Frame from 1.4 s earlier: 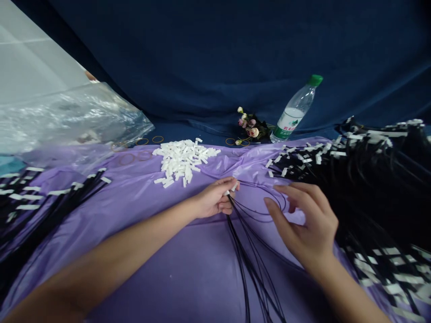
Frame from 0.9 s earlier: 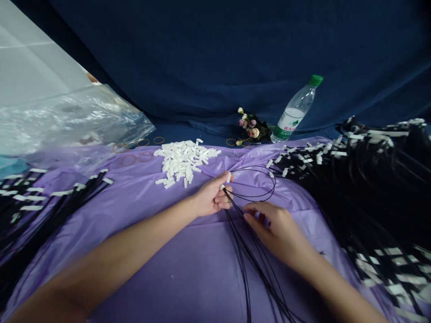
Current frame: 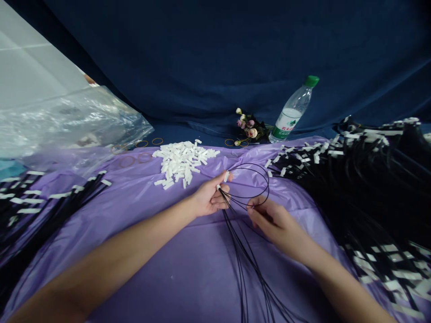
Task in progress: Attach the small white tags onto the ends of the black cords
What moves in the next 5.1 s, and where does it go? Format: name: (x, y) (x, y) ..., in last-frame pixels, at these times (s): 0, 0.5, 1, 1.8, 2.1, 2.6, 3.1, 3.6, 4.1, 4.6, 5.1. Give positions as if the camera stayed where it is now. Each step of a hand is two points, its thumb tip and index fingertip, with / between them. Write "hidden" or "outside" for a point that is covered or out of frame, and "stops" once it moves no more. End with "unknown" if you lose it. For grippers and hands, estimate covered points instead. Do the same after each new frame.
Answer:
bundle of black cords with white end tags: (236, 206) (235, 203) (239, 208) (240, 211) (240, 212) (242, 217) (242, 218) (243, 219) (242, 220) (240, 204) (239, 205)
left hand: (227, 172)/(229, 180) (222, 168)/(224, 176) (235, 177)/(235, 184) (236, 179)/(236, 187) (238, 180)/(238, 189) (244, 188)/(242, 196) (244, 191)/(243, 198) (247, 194)/(243, 200) (248, 196)/(245, 202) (233, 174)/(232, 181) (232, 174)/(232, 181)
right hand: (248, 210)/(248, 216) (302, 203)/(292, 201) (270, 206)/(266, 201) (263, 203)/(260, 207) (264, 202)/(263, 204) (260, 202)/(258, 202) (260, 202)/(259, 205) (262, 202)/(264, 210) (258, 203)/(254, 206) (261, 216)/(255, 212) (244, 214)/(239, 215)

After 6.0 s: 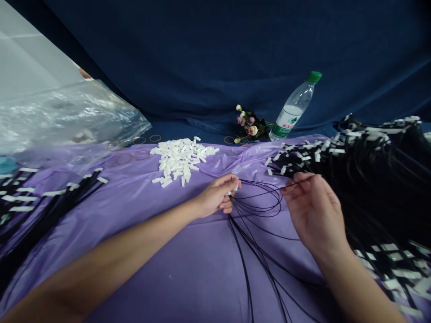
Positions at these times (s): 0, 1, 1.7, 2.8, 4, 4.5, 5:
bundle of black cords with white end tags: (243, 208) (242, 207) (242, 209) (243, 215) (234, 199) stops
left hand: (240, 179)/(238, 187) (237, 177)/(237, 185) (240, 180)/(240, 185) (246, 190)/(243, 197) (226, 173)/(223, 181) stops
right hand: (312, 175)/(300, 179) (264, 197)/(264, 204) (265, 196)/(268, 204) (258, 197)/(255, 196) unknown

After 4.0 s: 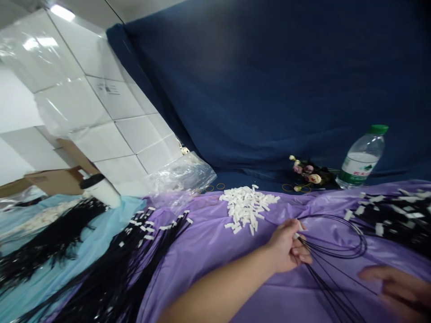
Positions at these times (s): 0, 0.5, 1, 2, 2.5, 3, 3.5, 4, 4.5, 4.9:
bundle of black cords with white end tags: (320, 254) (320, 253) (321, 252) (337, 269) (339, 271) (341, 275) (335, 259) (335, 260) (338, 267) (337, 267)
left hand: (302, 221)/(300, 230) (302, 221)/(300, 231) (300, 218)/(302, 228) (326, 232)/(323, 240) (330, 235)/(323, 244) (335, 240)/(324, 246) (319, 225)/(318, 233) (318, 225)/(318, 233) (322, 229)/(320, 239) (322, 229)/(321, 238)

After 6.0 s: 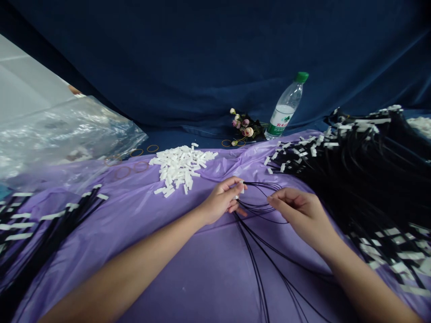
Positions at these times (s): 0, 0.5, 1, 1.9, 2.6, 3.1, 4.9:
bundle of black cords with white end tags: (250, 211) (250, 212) (252, 216) (252, 216) (263, 215) hidden (190, 20)
left hand: (245, 184)/(244, 189) (247, 185)/(245, 193) (250, 189)/(247, 197) (249, 189)/(249, 198) (260, 181)/(253, 193) unknown
right hand: (268, 198)/(270, 207) (275, 201)/(265, 193) (264, 198)/(260, 194) (259, 193)/(256, 193) (265, 189)/(266, 184) unknown

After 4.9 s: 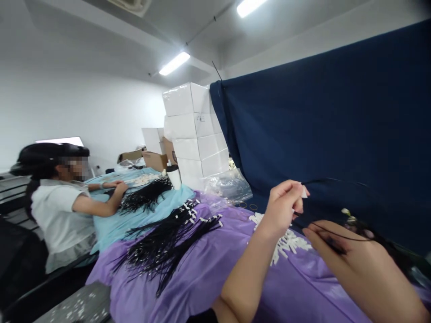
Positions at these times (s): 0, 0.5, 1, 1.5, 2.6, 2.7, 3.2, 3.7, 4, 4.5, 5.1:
bundle of black cords with white end tags: (330, 211) (309, 193) (318, 202) (311, 199) (320, 204) (319, 204) (318, 204) (319, 210) (317, 209) (315, 194) (315, 194)
left hand: (301, 183)/(305, 195) (286, 170)/(292, 179) (297, 173)/(301, 182) (291, 170)/(295, 180) (309, 177)/(312, 190) (308, 177)/(312, 190) (308, 177)/(313, 192) (316, 181)/(318, 194) (316, 182)/(317, 193) (293, 169)/(297, 179) (292, 170)/(298, 179)

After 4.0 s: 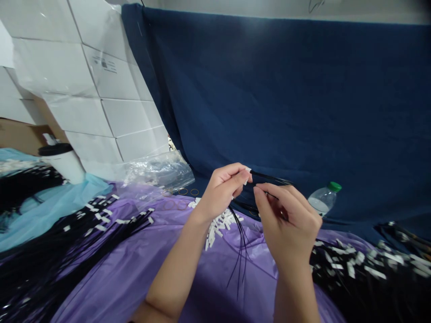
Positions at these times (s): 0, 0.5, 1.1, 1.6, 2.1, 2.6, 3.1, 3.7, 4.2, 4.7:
bundle of black cords with white end tags: (249, 202) (248, 183) (248, 183) (250, 183) (242, 182) (242, 182) (249, 190) (253, 192) (253, 193) (255, 197)
left hand: (250, 169)/(250, 182) (229, 154)/(232, 166) (228, 156)/(234, 166) (232, 158)/(237, 169) (223, 154)/(226, 166) (223, 154)/(226, 166) (238, 159)/(240, 172) (240, 161)/(245, 171) (243, 162)/(246, 170) (244, 165)/(244, 171)
right hand: (262, 190)/(256, 190) (253, 202)/(249, 201) (240, 201)/(234, 201) (240, 198)/(235, 199) (265, 207)/(260, 213) (324, 197)/(319, 190) (317, 185)/(307, 191) (273, 192)/(273, 200) stops

